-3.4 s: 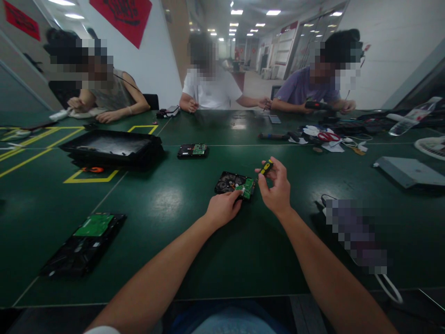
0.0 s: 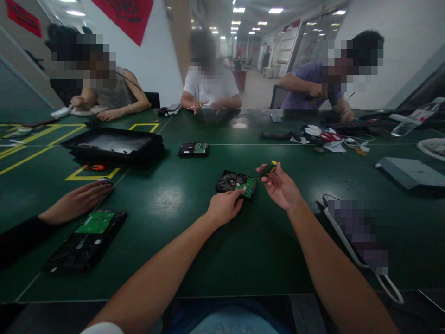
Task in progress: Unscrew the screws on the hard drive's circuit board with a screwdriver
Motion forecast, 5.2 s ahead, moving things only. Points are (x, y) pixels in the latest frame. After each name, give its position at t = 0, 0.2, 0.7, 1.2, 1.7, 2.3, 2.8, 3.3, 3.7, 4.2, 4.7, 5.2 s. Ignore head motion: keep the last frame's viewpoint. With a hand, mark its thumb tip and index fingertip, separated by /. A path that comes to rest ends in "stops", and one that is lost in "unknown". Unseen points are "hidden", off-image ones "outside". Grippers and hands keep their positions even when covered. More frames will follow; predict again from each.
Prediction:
yellow and black screwdriver: (267, 170) (267, 169) (268, 169) (266, 172) (269, 171) (284, 181) (286, 182) (282, 172) (268, 153) (266, 164) (268, 164) (275, 167)
right hand: (277, 161)/(265, 165) (276, 163)/(268, 166) (277, 161)/(267, 164) (280, 160)/(265, 164) (287, 160)/(275, 163) (296, 159)/(290, 172) (294, 163)/(294, 175) (288, 153)/(281, 169) (269, 135)/(267, 153) (265, 148)/(264, 162) (271, 148)/(265, 160) (268, 165)/(276, 153)

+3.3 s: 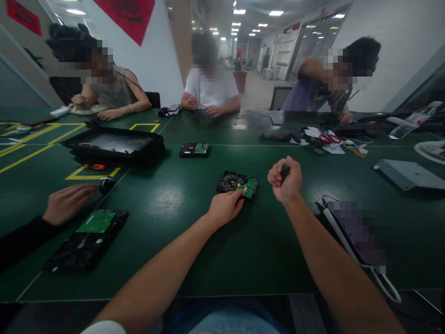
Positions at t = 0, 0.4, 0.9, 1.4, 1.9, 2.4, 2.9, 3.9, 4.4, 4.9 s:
yellow and black screwdriver: (284, 173) (270, 155) (267, 165) (270, 165) (276, 168) (267, 173) (274, 166) (265, 173) stops
right hand: (289, 155)/(282, 170) (271, 137)/(269, 154) (266, 149)/(265, 163) (273, 150)/(267, 161) (269, 166)/(277, 154) (262, 174)/(264, 158) (266, 173)/(279, 154) (259, 177)/(272, 158) stops

